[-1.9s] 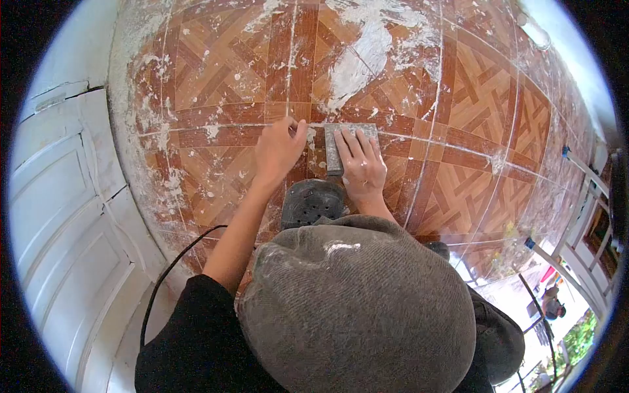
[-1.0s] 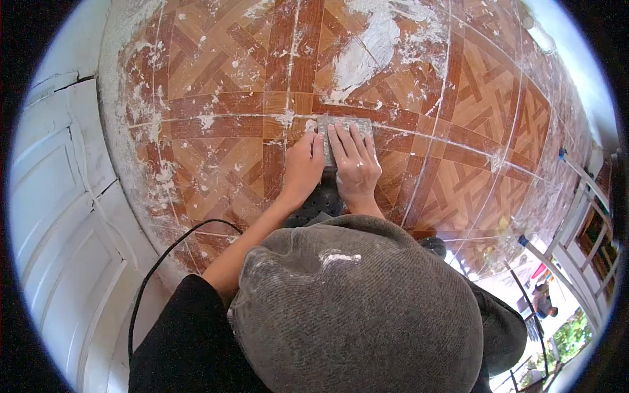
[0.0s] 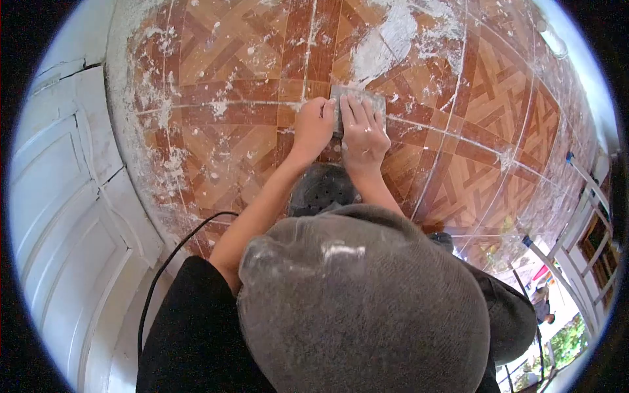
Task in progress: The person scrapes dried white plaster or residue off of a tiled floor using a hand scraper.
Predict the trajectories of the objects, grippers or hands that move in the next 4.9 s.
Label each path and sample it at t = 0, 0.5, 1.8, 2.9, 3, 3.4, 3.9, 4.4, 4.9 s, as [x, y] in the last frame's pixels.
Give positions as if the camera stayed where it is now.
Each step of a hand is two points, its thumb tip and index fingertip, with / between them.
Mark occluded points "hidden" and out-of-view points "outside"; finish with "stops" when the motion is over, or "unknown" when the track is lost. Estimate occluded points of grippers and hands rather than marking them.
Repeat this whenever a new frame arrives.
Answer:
grey rectangular hand scraper: [358, 111] [357, 110] [358, 102] [363, 99] [361, 106] [342, 120] [334, 100] [336, 110] [339, 87]
left hand: [332, 105]/[328, 113] [332, 100]/[329, 110] [333, 94]/[329, 106] [338, 88]/[334, 100] [335, 90]/[331, 104] [316, 106]/[314, 116] [307, 91]/[306, 104] [309, 95]/[308, 107] [313, 74]/[312, 86]
right hand: [346, 124]/[347, 103] [350, 117]/[349, 97] [351, 113]/[350, 93] [357, 105]/[357, 88] [352, 110]/[353, 91] [330, 124]/[332, 107] [321, 108]/[323, 91] [324, 111]/[325, 94] [326, 92]/[328, 75]

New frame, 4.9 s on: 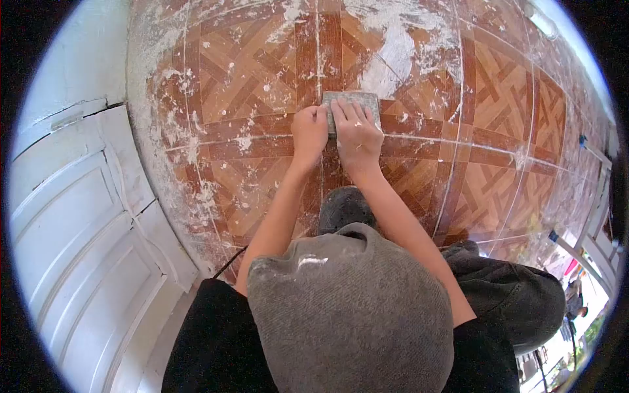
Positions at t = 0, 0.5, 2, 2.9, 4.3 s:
grey rectangular hand scraper: [351, 115] [359, 133] [368, 128] [368, 117] [351, 122]
left hand: [325, 106]/[326, 117] [333, 122]/[331, 134] [348, 114]/[348, 131] [349, 107]/[353, 122] [331, 108]/[334, 124]
right hand: [340, 121]/[339, 105] [350, 142]/[347, 122] [379, 117]/[374, 128] [378, 108]/[375, 116] [359, 111]/[358, 116]

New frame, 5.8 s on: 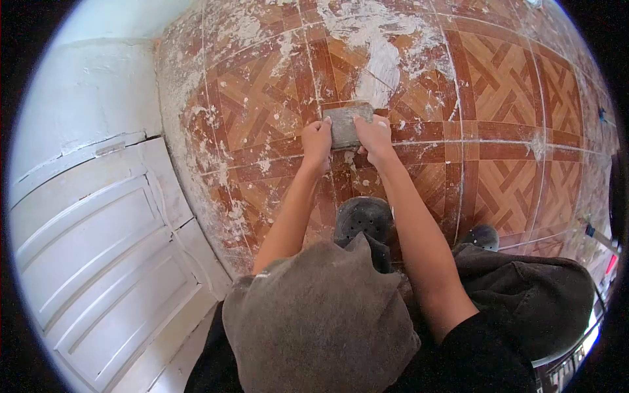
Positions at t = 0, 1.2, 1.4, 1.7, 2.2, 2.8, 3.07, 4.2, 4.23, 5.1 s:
grey rectangular hand scraper: [348, 126] [349, 119] [346, 115] [346, 115] [347, 106] [344, 107] [346, 109] [345, 113] [343, 107] [342, 91]
left hand: [328, 114]/[334, 127] [330, 110]/[333, 122] [328, 107]/[333, 122] [327, 107]/[333, 120] [324, 104]/[329, 117] [323, 99]/[329, 112] [324, 100]/[330, 114] [325, 102]/[328, 113] [324, 98]/[328, 109] [320, 88]/[326, 99]
right hand: [355, 118]/[369, 117] [355, 110]/[367, 110] [352, 109]/[363, 109] [351, 106]/[363, 107] [349, 103]/[363, 105] [349, 99]/[357, 100] [351, 100]/[357, 104] [353, 105]/[369, 105] [351, 100]/[366, 101] [345, 86]/[351, 93]

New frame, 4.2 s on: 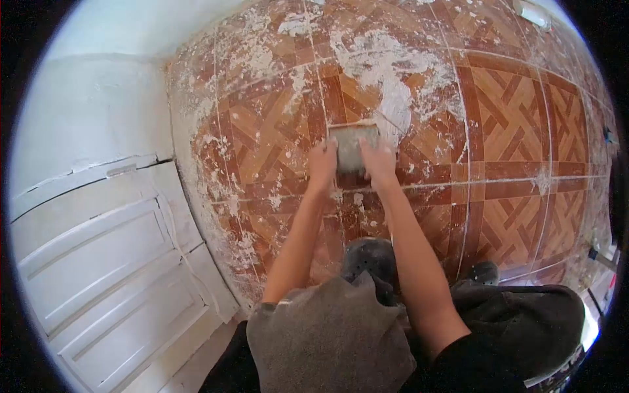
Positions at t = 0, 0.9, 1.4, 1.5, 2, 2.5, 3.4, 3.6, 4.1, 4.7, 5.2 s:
grey rectangular hand scraper: [354, 148] [353, 134] [352, 140] [345, 145] [395, 10] [416, 158] [388, 182] [387, 183] [392, 172] [397, 169] [399, 173]
left hand: [335, 140]/[340, 150] [332, 130]/[337, 141] [331, 132]/[336, 143] [320, 135]/[328, 148] outside [321, 78]/[311, 95] [315, 133]/[301, 127] [318, 149]/[307, 136] [237, 199]/[229, 191] [249, 199]/[244, 192] [260, 211]/[256, 202]
right hand: [362, 142]/[376, 141] [357, 129]/[362, 134] [363, 121]/[367, 128] [367, 119]/[383, 128] [431, 46]/outside [416, 170]/[398, 147] [377, 190]/[374, 171] [378, 192]/[374, 174] [390, 182]/[379, 164] [394, 181]/[385, 165] [395, 177]/[383, 162]

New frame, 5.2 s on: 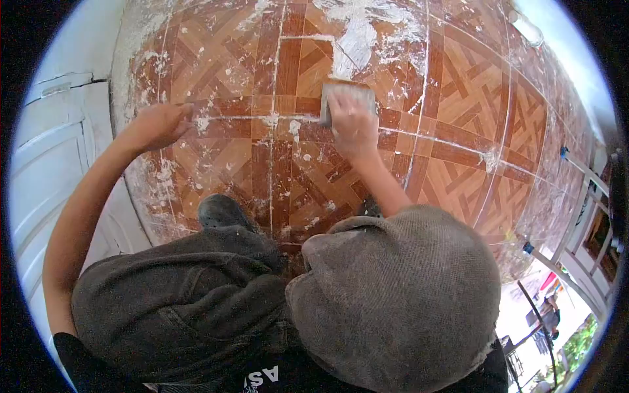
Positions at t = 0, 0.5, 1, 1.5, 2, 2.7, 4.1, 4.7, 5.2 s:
grey rectangular hand scraper: [348, 104] [346, 103] [346, 93] [348, 98] [348, 97] [349, 103] [353, 83] [355, 83] [353, 95]
left hand: [185, 124]/[183, 115] [196, 144]/[191, 140] [196, 144]/[194, 140] [199, 142]/[195, 139] [197, 148]/[193, 146] [201, 152]/[196, 147] [203, 152]/[199, 146] [206, 151]/[205, 143] [210, 157]/[209, 147]
right hand: [342, 108]/[333, 89] [339, 111]/[330, 90] [343, 103]/[334, 86] [344, 108]/[331, 86] [344, 104]/[335, 84] [340, 103]/[334, 85] [346, 88]/[343, 80] [346, 91]/[341, 80] [343, 95]/[340, 87]

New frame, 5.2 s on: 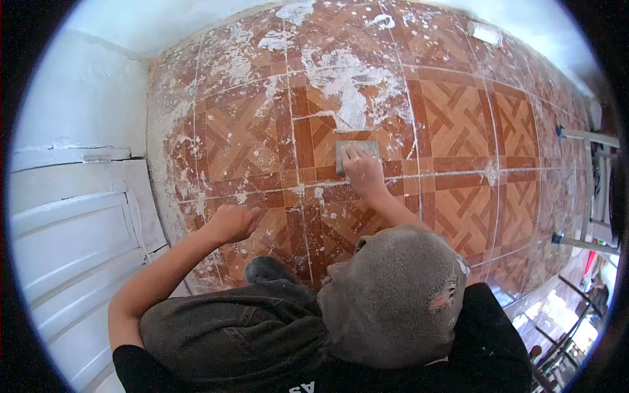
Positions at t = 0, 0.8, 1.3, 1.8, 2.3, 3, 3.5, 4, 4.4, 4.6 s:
grey rectangular hand scraper: [358, 157] [354, 146] [354, 143] [354, 144] [362, 153] [372, 153] [352, 163] [346, 150] [347, 173] [352, 144]
left hand: [254, 224]/[252, 216] [272, 229]/[270, 220] [273, 232]/[274, 222] [274, 232]/[272, 224] [272, 232]/[268, 225] [269, 234]/[266, 225] [266, 231]/[263, 229] stops
right hand: [350, 159]/[346, 153] [350, 153]/[347, 143] [353, 151]/[341, 136] [356, 153]/[340, 135] [357, 161]/[344, 142] [368, 162]/[350, 142] [339, 166]/[331, 152] [337, 156]/[328, 140] [338, 179]/[328, 161] [341, 152]/[332, 133]

